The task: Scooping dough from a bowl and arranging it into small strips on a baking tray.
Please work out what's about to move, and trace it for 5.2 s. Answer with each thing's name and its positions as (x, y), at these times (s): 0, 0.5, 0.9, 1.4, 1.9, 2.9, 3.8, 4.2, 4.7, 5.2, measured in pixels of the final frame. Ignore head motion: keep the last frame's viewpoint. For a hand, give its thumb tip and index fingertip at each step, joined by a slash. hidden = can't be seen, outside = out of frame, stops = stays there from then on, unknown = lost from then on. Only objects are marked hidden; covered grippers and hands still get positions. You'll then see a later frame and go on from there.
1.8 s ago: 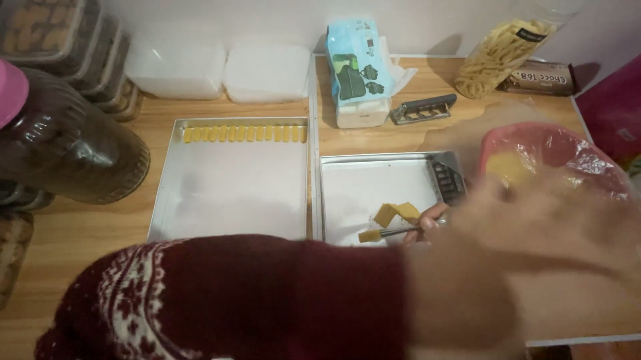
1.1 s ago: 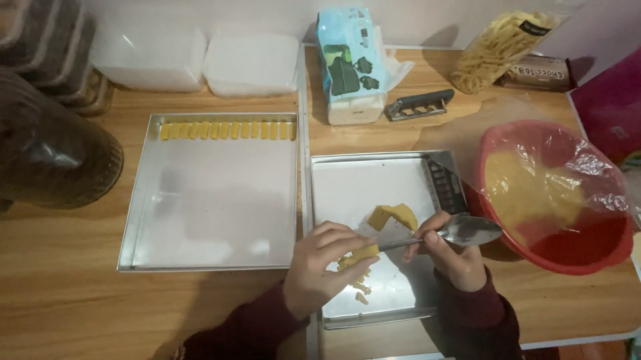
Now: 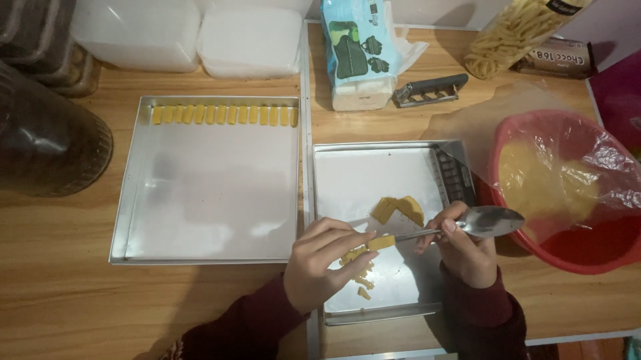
metal spoon: (441, 231) (439, 234) (434, 239) (433, 241) (414, 252) (431, 236) (425, 239) stops
small yellow dough strip: (381, 243) (382, 253) (383, 265) (388, 276) (382, 296) (377, 256) (368, 260) stops
left hand: (376, 254)/(372, 236) (384, 271)/(378, 246) (388, 283)/(392, 249) (384, 305)/(399, 263) (381, 321)/(398, 293) (384, 268)/(379, 242) (381, 263)/(373, 251) (379, 264)/(383, 250) (378, 263)/(384, 258) (382, 269)/(383, 251)
right hand: (444, 223)/(435, 230) (441, 225)/(432, 235) (433, 227)/(426, 241) (432, 226)/(425, 248) (411, 243)/(409, 258) (433, 227)/(423, 236) (422, 234)/(415, 244) stops

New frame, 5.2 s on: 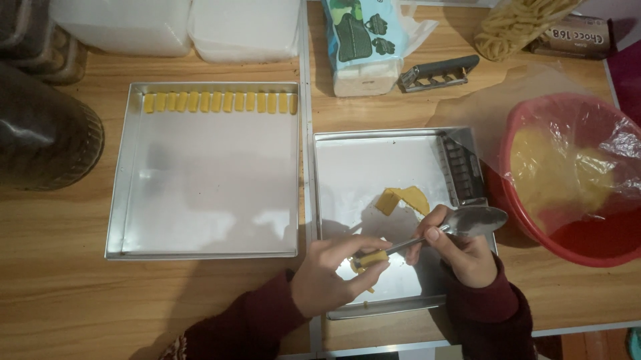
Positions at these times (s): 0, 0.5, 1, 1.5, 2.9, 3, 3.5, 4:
metal spoon: (431, 237) (431, 237) (429, 236) (430, 236) (406, 258) (405, 260) stops
small yellow dough strip: (373, 258) (372, 256) (369, 255) (368, 253) (377, 306) stops
left hand: (386, 265)/(387, 246) (384, 261)/(384, 248) (384, 261)/(380, 245) (382, 258)/(377, 242) (400, 277)/(398, 287) (399, 278)/(397, 289) (401, 281)/(400, 290) (397, 281)/(395, 284)
right hand: (429, 230)/(421, 241) (428, 231)/(420, 240) (430, 233)/(420, 240) (432, 228)/(415, 240) (588, 327)/(631, 321) outside (620, 359)/(570, 322) outside/(596, 341)

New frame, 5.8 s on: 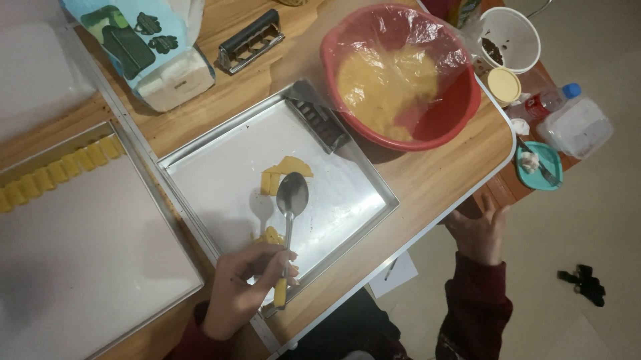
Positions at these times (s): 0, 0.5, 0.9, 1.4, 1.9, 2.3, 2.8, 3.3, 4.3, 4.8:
metal spoon: (287, 237) (286, 237) (286, 238) (287, 238) (286, 238) (286, 237) (272, 243) (261, 244) (294, 185) (291, 191)
small yellow dough strip: (280, 292) (278, 291) (278, 291) (279, 292) (280, 291) (279, 290) (268, 299) (249, 311) (250, 228) (246, 240)
left hand: (289, 258)/(297, 260) (288, 259)/(294, 260) (287, 258)/(295, 262) (288, 258)/(294, 261) (286, 258)/(294, 259) (285, 257)/(292, 259) (274, 260)/(283, 263) (255, 271)/(266, 268) (247, 241)/(235, 232) (246, 237)/(237, 239)
right hand: (479, 243)/(451, 195) (510, 238)/(483, 197) (474, 232)/(447, 194) (518, 215)/(478, 200) (492, 207)/(462, 198) (484, 214)/(467, 207) (491, 203)/(494, 190) (274, 199)/(253, 170) (310, 152)/(303, 154) (302, 162)/(298, 161)

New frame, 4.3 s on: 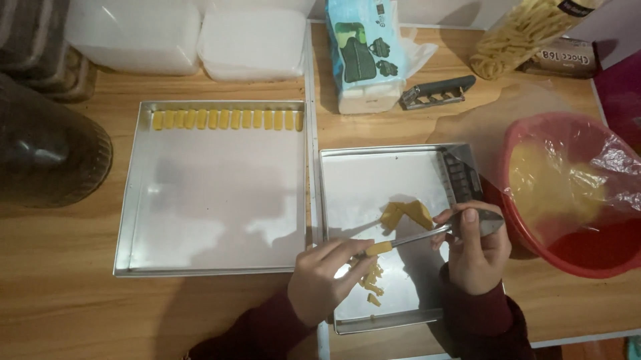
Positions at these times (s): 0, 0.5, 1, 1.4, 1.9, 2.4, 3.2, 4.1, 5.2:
metal spoon: (433, 232) (427, 236) (424, 238) (433, 234) (433, 235) (431, 237) (428, 237) (422, 240) (410, 261)
small yellow dough strip: (379, 248) (370, 256) (366, 259) (380, 251) (380, 256) (379, 259) (376, 258) (371, 262) (371, 309)
left hand: (375, 258)/(371, 244) (377, 254)/(372, 252) (379, 261)/(373, 255) (379, 259)/(375, 250) (380, 260)/(377, 258) (382, 266)/(378, 250) (379, 263)/(386, 252) (381, 268)/(377, 248) (386, 301)/(390, 302)
right hand: (468, 213)/(458, 211) (456, 218)/(448, 214) (448, 224)/(441, 217) (464, 214)/(457, 210) (462, 215)/(456, 212) (461, 216)/(455, 212) (456, 216)/(450, 213) (448, 221)/(441, 216) (418, 233)/(411, 232)

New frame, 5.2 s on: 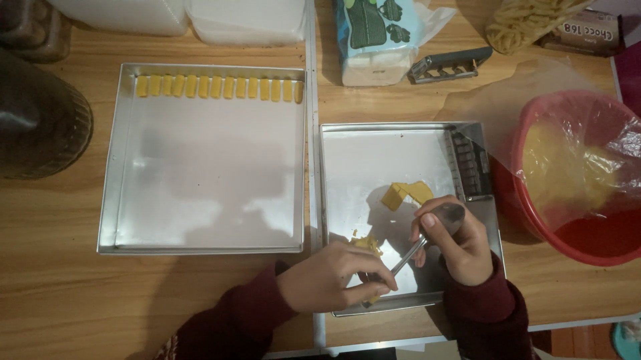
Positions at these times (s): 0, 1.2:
metal spoon: (416, 248) (424, 226)
small yellow dough strip: (373, 297) (369, 247)
left hand: (389, 290)/(393, 290) (381, 253)/(375, 242)
right hand: (426, 219)/(418, 218) (449, 209)/(444, 202)

